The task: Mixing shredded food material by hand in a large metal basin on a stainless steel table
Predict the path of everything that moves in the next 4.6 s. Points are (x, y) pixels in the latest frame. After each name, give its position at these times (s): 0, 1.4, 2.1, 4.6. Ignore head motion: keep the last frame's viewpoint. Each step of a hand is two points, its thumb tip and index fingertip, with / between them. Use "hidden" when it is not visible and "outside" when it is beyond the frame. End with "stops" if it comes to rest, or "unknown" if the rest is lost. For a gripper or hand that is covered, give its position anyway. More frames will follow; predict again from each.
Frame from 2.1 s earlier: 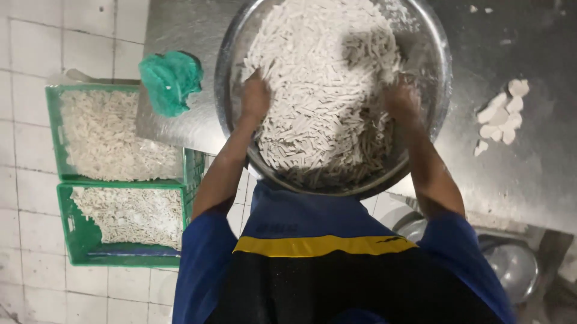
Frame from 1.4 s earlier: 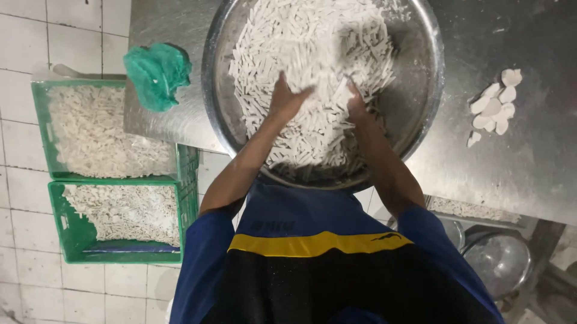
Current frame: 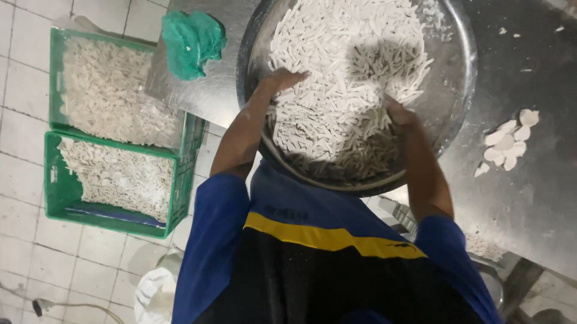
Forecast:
pile of floured white food strips: (343, 86) (355, 87) (358, 85) (355, 81)
left hand: (307, 70)/(293, 67) (342, 66)/(316, 65) (337, 59)/(323, 36) (306, 86)/(295, 77)
right hand: (395, 110)/(403, 86) (370, 79)/(400, 64) (393, 56)/(409, 40) (393, 85)/(393, 86)

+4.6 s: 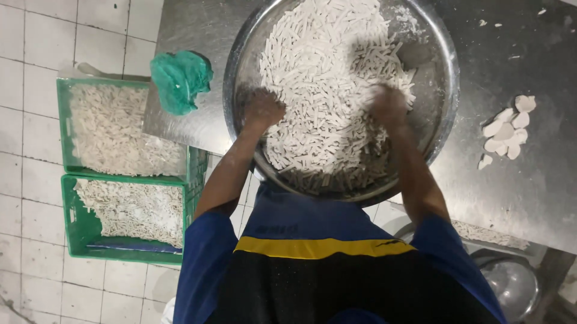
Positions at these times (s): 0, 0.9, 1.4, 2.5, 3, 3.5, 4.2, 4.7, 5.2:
left hand: (284, 103)/(274, 96) (301, 81)/(275, 50) (309, 88)/(303, 91) (315, 101)/(299, 93) (301, 81)/(292, 73) (303, 106)/(276, 98) (268, 49)/(274, 71) (282, 87)/(261, 58) (334, 117)/(307, 105)
right hand: (371, 91)/(371, 91) (371, 77)/(384, 58) (371, 101)/(359, 105) (349, 95)/(367, 88) (376, 58)/(384, 60) (358, 112)/(362, 104) (372, 74)/(383, 65) (388, 77)/(398, 57) (354, 116)/(359, 110)

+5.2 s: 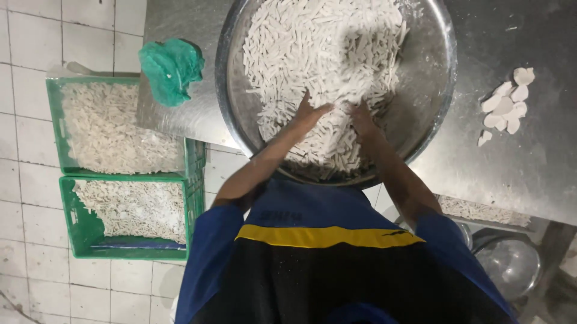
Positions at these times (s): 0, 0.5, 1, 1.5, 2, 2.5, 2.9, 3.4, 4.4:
pile of floured white food strips: (323, 84) (322, 76) (322, 71) (322, 67) (324, 67) (325, 64) (325, 67) (326, 66) (323, 73)
left hand: (331, 106)/(302, 95) (268, 33)/(261, 44) (311, 50)/(295, 19) (284, 21)/(274, 6) (296, 0)/outside outside (321, 37)/(319, 13) (332, 34)/(318, 20) (332, 75)/(305, 82)
right hand: (351, 104)/(356, 97) (333, 77)/(332, 66) (365, 50)/(363, 48) (336, 5)/outside (353, 7)/(349, 11) (324, 7)/outside (352, 13)/(348, 24) (352, 24)/(343, 15) (364, 93)/(361, 93)

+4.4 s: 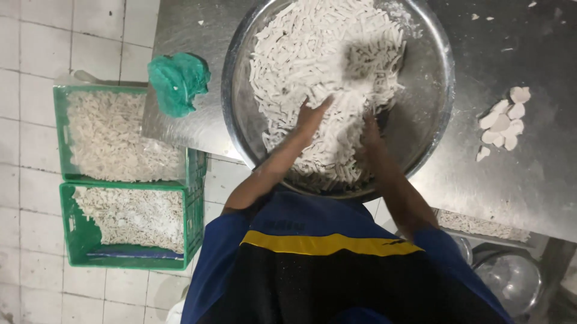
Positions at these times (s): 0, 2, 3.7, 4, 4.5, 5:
left hand: (333, 94)/(307, 98) (273, 104)/(259, 77) (289, 76)/(278, 63) (293, 79)/(286, 80) (322, 57)/(314, 32) (335, 56)/(319, 43)
right hand: (364, 110)/(362, 110) (371, 98)/(369, 74) (323, 107)/(334, 89) (351, 80)/(358, 69) (351, 38)/(349, 23) (350, 49)/(342, 49)

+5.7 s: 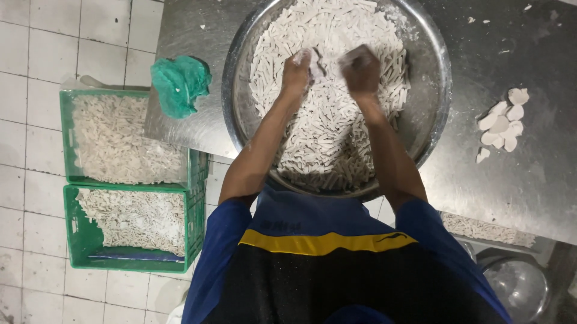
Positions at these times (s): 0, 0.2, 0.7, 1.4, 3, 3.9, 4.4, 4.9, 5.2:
left hand: (308, 55)/(312, 53) (294, 56)/(293, 42) (296, 95)/(295, 86) (312, 84)/(312, 75) (308, 90)/(303, 82) (332, 57)/(330, 46) (305, 58)/(285, 49) (329, 106)/(303, 92) (323, 72)/(296, 67)
right hand: (342, 56)/(344, 60) (348, 48)/(366, 21) (334, 79)/(337, 71) (336, 64)/(343, 58) (339, 105)/(342, 88) (355, 55)/(353, 47) (360, 50)/(364, 61) (338, 111)/(355, 98) (341, 92)/(353, 93)

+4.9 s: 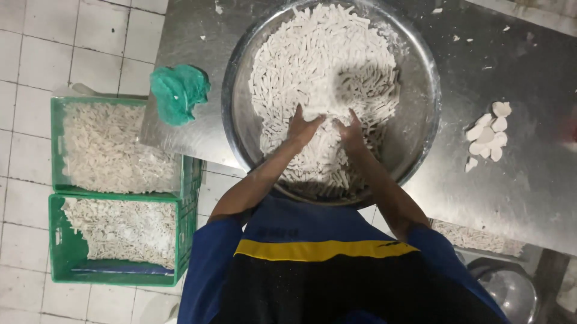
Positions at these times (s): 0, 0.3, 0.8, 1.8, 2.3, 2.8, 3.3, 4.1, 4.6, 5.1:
pile of floured white food strips: (323, 99) (325, 99) (328, 104) (324, 101) (323, 103) (323, 105) (321, 113) (331, 105) (344, 111) (347, 103)
left hand: (326, 114)/(300, 100) (320, 80)/(294, 75) (313, 56)/(309, 30) (322, 63)/(319, 73) (307, 119)/(278, 107) (320, 88)/(303, 89) (286, 96)/(278, 102) (329, 111)/(301, 120) (358, 55)/(326, 54) (325, 47)/(323, 25)
right hand: (334, 120)/(350, 107) (337, 100)/(349, 102) (359, 50)/(359, 42) (353, 75)/(351, 67) (346, 123)/(366, 111) (344, 106)/(357, 81) (363, 88)/(380, 97) (353, 132)/(360, 111) (372, 79)/(370, 92) (383, 58)/(405, 41)

